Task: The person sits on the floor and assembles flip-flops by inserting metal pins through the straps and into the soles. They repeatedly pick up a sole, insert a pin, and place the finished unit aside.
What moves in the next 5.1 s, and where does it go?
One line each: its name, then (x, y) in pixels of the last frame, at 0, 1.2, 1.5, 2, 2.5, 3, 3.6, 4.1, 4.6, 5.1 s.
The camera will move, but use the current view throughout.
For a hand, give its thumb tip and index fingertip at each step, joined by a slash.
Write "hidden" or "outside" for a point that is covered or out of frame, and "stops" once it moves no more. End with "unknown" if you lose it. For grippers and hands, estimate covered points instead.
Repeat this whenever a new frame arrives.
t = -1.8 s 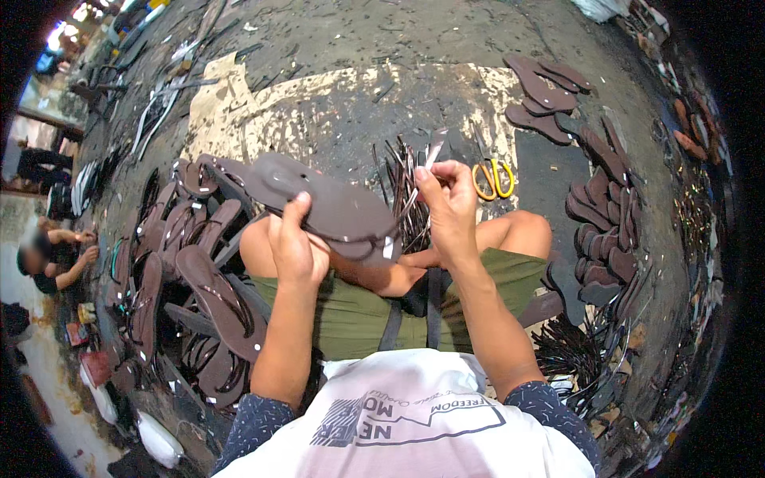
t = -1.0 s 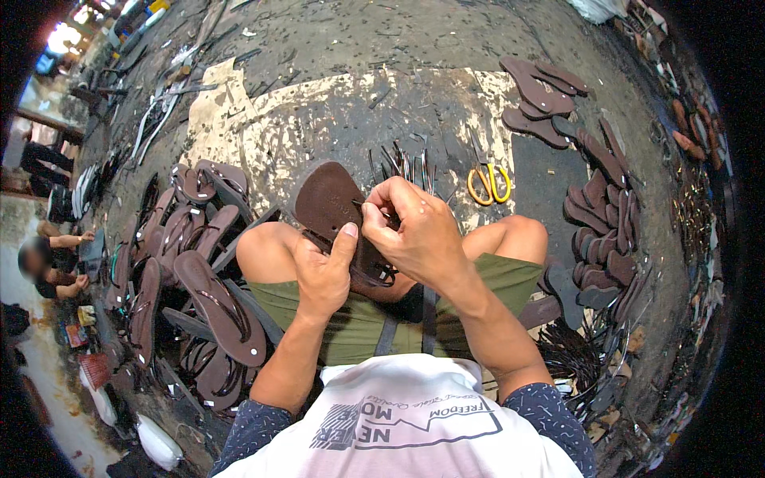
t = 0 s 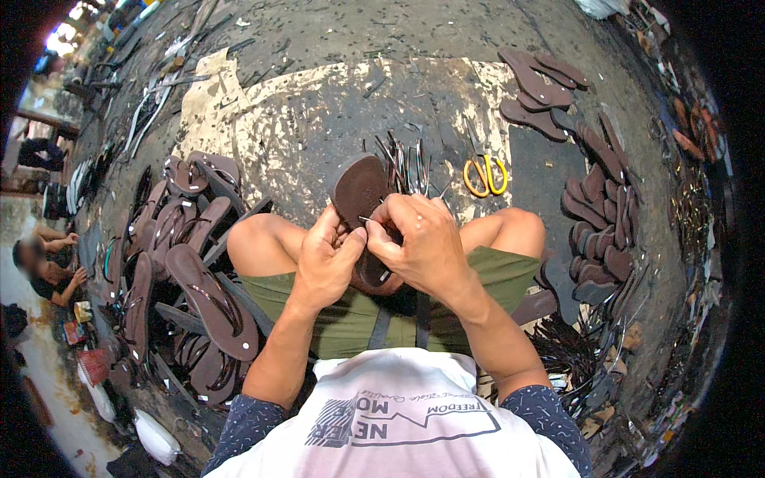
brown flip-flop sole: (363, 209) hidden hidden (155, 306) stops
brown flip-flop sole with rectangular sticker: hidden (575, 201) (470, 150) (300, 306) (315, 316) (315, 316) (315, 316) (315, 316) (304, 319) (331, 229)
glossy brown strap: hidden hidden hidden hidden hidden (391, 126) (327, 211) (336, 230) stops
left hand: (367, 229)/(366, 198) (104, 278)/(89, 256) (292, 200)/(292, 175) (267, 282)/(233, 250) (274, 225)/(266, 200) (297, 211)/(298, 190) (323, 226)/(315, 192) (292, 233)/(277, 205) (289, 306)/(282, 282) (326, 245)/(321, 220)
right hand: (371, 227)/(385, 220) (568, 214)/(576, 204) (491, 185)/(489, 167) (394, 175)/(400, 172) (361, 153)/(369, 149) (390, 138)/(386, 128) (357, 227)/(343, 205) (345, 245)/(342, 229) (423, 476)/outside (349, 242)/(351, 231)

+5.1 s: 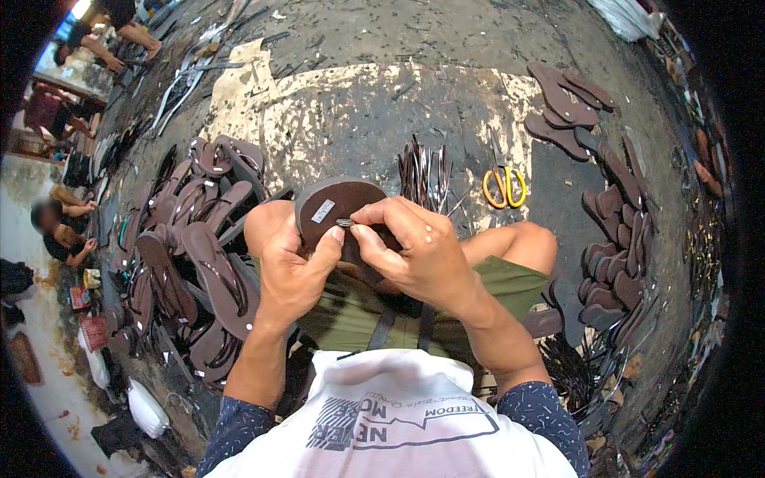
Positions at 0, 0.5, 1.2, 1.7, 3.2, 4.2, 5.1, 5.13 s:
brown flip-flop sole with rectangular sticker: (347, 221) (364, 213) (375, 195) (357, 198) (326, 196) (348, 198) (369, 202) (369, 203)
glossy brown strap: (347, 222) hidden hidden hidden (344, 234) (357, 239) (375, 223) (375, 225)
left hand: (339, 236)/(338, 211) (360, 239)/(347, 191) (371, 222)/(361, 175) (339, 194)/(342, 178) (318, 174)/(329, 159) (365, 211)/(361, 200) (368, 227)/(370, 197) (369, 227)/(371, 196)
right hand: (362, 234)/(365, 223) (367, 225)/(374, 218) (385, 207)/(391, 199) (400, 192)/(402, 183) (410, 204)/(436, 184) (373, 200)/(382, 193) (381, 218)/(392, 214) (380, 221)/(391, 216)

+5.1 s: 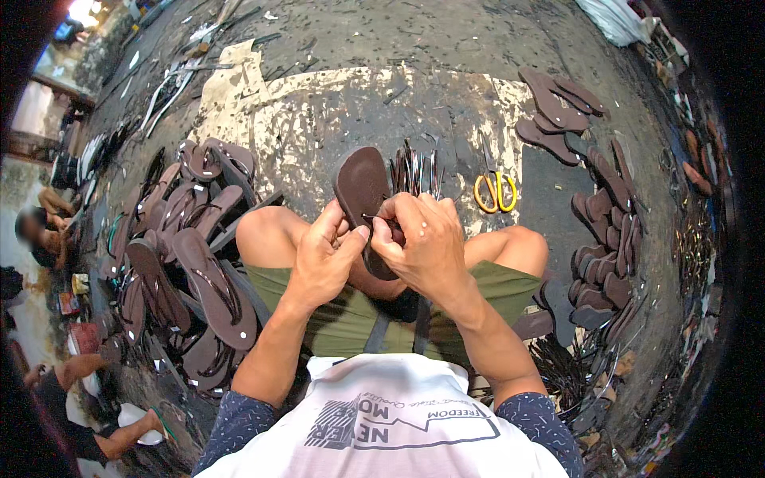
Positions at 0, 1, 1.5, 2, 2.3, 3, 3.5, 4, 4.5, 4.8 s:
brown flip-flop sole with rectangular sticker: (365, 206) (351, 177) (350, 187) (384, 212) (371, 207) (384, 202) (406, 202) (419, 217) (433, 220) (360, 159)
glossy brown strap: (372, 227) (370, 189) (375, 184) (401, 199) (387, 200) (404, 194) (427, 196) (438, 206) (438, 194) (410, 188)
left hand: (365, 230)/(366, 198) (348, 197)/(341, 170) (327, 215)/(317, 198) (344, 235)/(346, 209) (336, 226)/(334, 211) (347, 222)/(347, 212) (374, 221)/(372, 209) (370, 241)/(369, 203) (400, 221)/(379, 166) (383, 196)/(332, 149)
right hand: (377, 224)/(388, 219) (389, 203)/(396, 176) (418, 182)/(418, 172) (423, 197)/(431, 189) (423, 206)/(424, 198) (426, 193)/(445, 188) (458, 198)/(467, 189) (453, 185)/(452, 165) (457, 179)/(450, 159) (476, 167)/(487, 136)

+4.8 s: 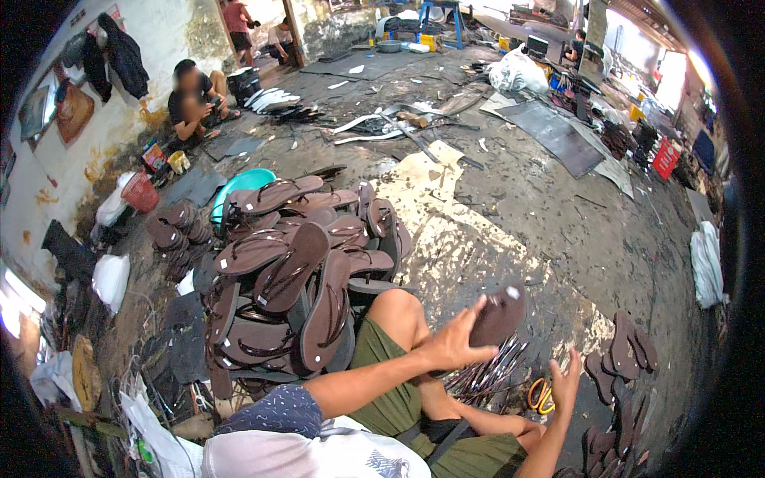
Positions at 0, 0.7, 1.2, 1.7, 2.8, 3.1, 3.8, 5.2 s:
brown flip-flop sole with rectangular sticker: (496, 320) (435, 236) (473, 253) (466, 248) (266, 253) stops
brown flip-flop sole with round sticker: (623, 347) (623, 347) (623, 347) (623, 347) (623, 347) (623, 347) (610, 339) (381, 380)
yellow-handled scissors: (543, 393) (536, 369) (478, 344) (478, 347) (560, 377) stops
glossy brown strap: (510, 358) (481, 302) (442, 237) (438, 231) (264, 247) stops
bare brown flip-flop sole: (600, 378) (600, 378) (600, 378) (600, 378) (600, 378) (597, 374) (590, 368) (573, 417)
left hand: (491, 353)/(482, 299) (405, 215)/(430, 197) (451, 248)/(466, 222) (452, 242)/(459, 232) (382, 271)/(379, 237) (390, 366)/(391, 332) (390, 362)/(391, 330) (393, 342)/(392, 308)
right hand: (543, 371)/(565, 353) (530, 364)/(530, 360) (453, 352)/(465, 341) (448, 360)/(459, 346) (585, 364)/(610, 369) (590, 349)/(607, 349) (600, 354)/(616, 354) (521, 347)/(522, 348)

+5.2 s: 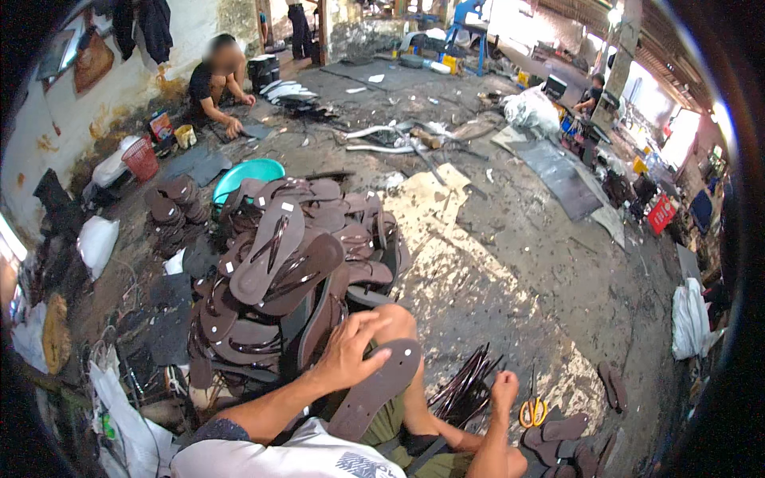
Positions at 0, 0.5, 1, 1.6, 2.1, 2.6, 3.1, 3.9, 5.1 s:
brown flip-flop sole with round sticker: (374, 390) (377, 400) (377, 400) (377, 400) (377, 400) (377, 400) (377, 390) (474, 364) (467, 340)
glossy brown strap: (504, 370) (425, 362) (450, 358) (466, 356) (500, 361) (488, 347) (486, 353) (483, 364) hidden
left hand: (389, 354)/(392, 321) (435, 331)/(441, 323) (436, 326)/(444, 314) (462, 339)/(466, 328) (489, 350)/(496, 329) (482, 355)/(490, 337) (385, 377)/(396, 338) (471, 361)/(475, 350) (453, 332)/(464, 319)
right hand: (499, 373)/(500, 374) (442, 385)/(435, 381) (477, 364)/(475, 366) (525, 361)/(527, 354) (506, 372)/(516, 361) (486, 366)/(496, 355) outside/(516, 476) (482, 376)/(489, 373) (483, 387)/(480, 383)

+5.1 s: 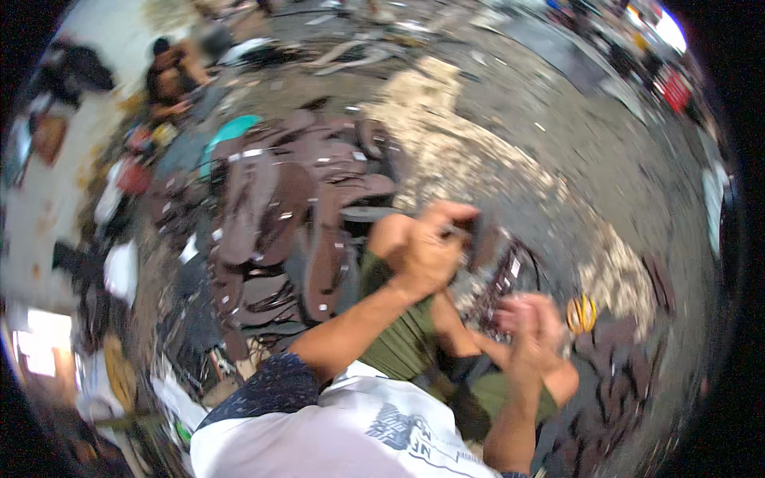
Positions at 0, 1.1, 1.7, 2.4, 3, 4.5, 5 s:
brown flip-flop sole with round sticker: (478, 243) (516, 276) (475, 237) (474, 241) (490, 273) (507, 287) (512, 282)
glossy brown strap: hidden (496, 299) (484, 293) (502, 291) (497, 296) (509, 290) (509, 291)
left hand: (461, 235)/(469, 217) (467, 215)/(481, 210) (458, 185)/(472, 186) (456, 202)/(457, 199) (497, 262)/(498, 251) (495, 298)/(509, 264) (496, 291)/(507, 265)
right hand: (510, 299)/(506, 293) (520, 286)/(508, 274) (562, 323)/(545, 317) (565, 301)/(558, 296) (523, 274)/(529, 263) (519, 283)/(519, 283) (507, 290)/(515, 289)

